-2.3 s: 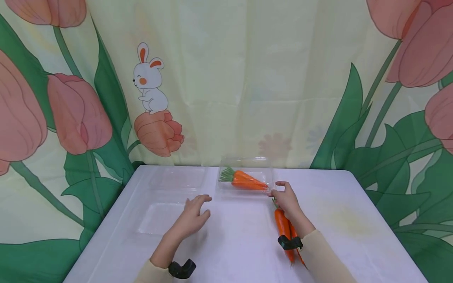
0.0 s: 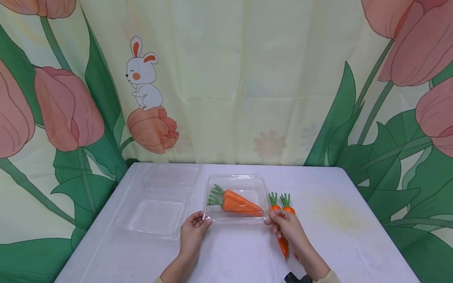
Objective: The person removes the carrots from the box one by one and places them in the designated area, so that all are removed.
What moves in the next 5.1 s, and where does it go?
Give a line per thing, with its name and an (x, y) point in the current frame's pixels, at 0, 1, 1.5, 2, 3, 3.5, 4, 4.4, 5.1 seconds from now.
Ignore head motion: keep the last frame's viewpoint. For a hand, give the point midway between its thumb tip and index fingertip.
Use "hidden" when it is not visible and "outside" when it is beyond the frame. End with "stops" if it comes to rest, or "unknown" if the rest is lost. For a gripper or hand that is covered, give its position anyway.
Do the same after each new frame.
orange carrot with green top: (237, 206) (235, 208) (232, 216) stops
orange carrot with green top: (239, 199) (237, 201) (236, 209) stops
left hand: (210, 218) (206, 208) (207, 208) (206, 208) (205, 211) stops
right hand: (272, 216) (273, 219) (275, 213) (277, 197) (272, 161) (269, 171) (264, 177) (258, 180) (235, 213)

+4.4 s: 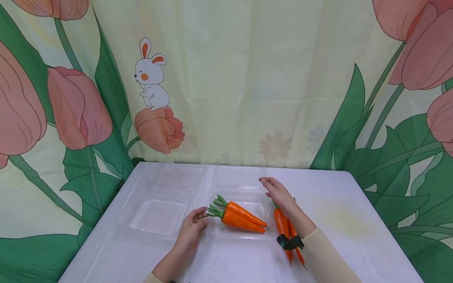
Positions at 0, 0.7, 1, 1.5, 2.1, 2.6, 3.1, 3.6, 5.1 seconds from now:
orange carrot with green top: (238, 222) (238, 222) (236, 222) (233, 223) (233, 215) (238, 205) (245, 202) (255, 202) (310, 228)
right hand: (263, 182) (240, 214) (234, 221) (230, 226) (231, 216) (238, 203) (245, 198) (257, 199) (313, 221)

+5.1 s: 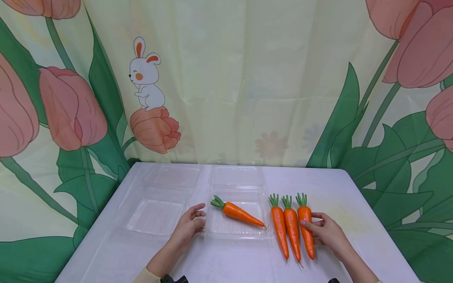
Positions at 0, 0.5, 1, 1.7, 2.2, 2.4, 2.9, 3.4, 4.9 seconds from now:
right hand: (309, 219) (311, 219) (312, 213) (291, 201) (258, 198) (250, 201) (238, 211) stops

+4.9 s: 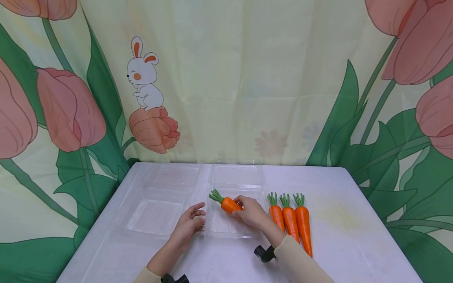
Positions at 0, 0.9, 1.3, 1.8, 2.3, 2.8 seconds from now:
orange carrot with green top: (236, 209) (240, 199) (244, 198) (253, 201) (275, 215) hidden
right hand: (235, 210) (241, 197) (246, 195) (256, 198) (278, 202) unknown

